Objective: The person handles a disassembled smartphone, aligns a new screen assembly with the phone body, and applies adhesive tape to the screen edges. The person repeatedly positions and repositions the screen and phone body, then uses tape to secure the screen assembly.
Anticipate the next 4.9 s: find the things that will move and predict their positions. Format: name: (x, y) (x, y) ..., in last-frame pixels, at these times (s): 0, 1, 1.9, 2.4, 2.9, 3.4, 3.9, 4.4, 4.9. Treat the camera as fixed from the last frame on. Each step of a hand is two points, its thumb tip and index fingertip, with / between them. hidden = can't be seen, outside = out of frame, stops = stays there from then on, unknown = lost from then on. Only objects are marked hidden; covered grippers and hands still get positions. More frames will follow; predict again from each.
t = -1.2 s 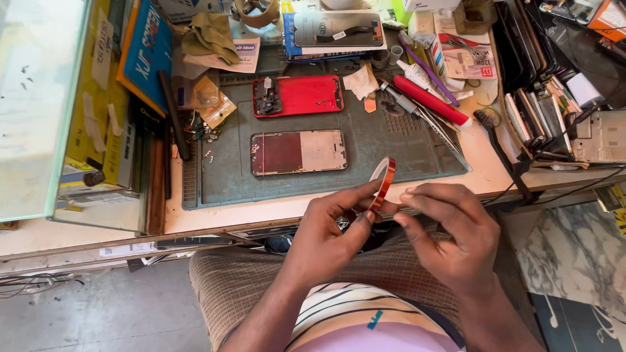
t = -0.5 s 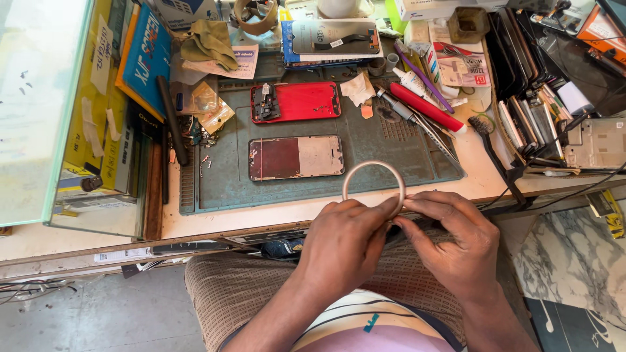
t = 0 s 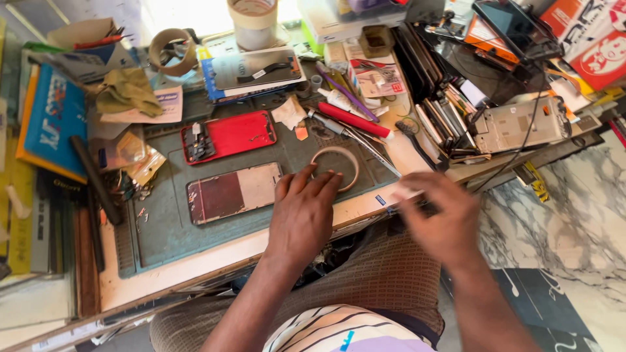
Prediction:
black smartphone in a case: (515, 29) (515, 29) (515, 29) (523, 24) (477, 71) (393, 155) (348, 183) (315, 199) (224, 302)
left hand: (324, 199)/(338, 172) (333, 206)/(342, 177) (333, 205)/(341, 176) (335, 208)/(341, 175) (340, 206)/(341, 177) (353, 226)/(334, 172) (321, 203)/(325, 215) (281, 204)/(301, 197) (175, 286)/(196, 275)
right hand: (399, 193)/(406, 181) (545, 69)/(551, 71) (582, 41)/(595, 33) (510, 24)/(549, 3) outside (377, 192)/(414, 127) (341, 211)/(366, 157) (316, 245)/(340, 177) (286, 308)/(269, 278)

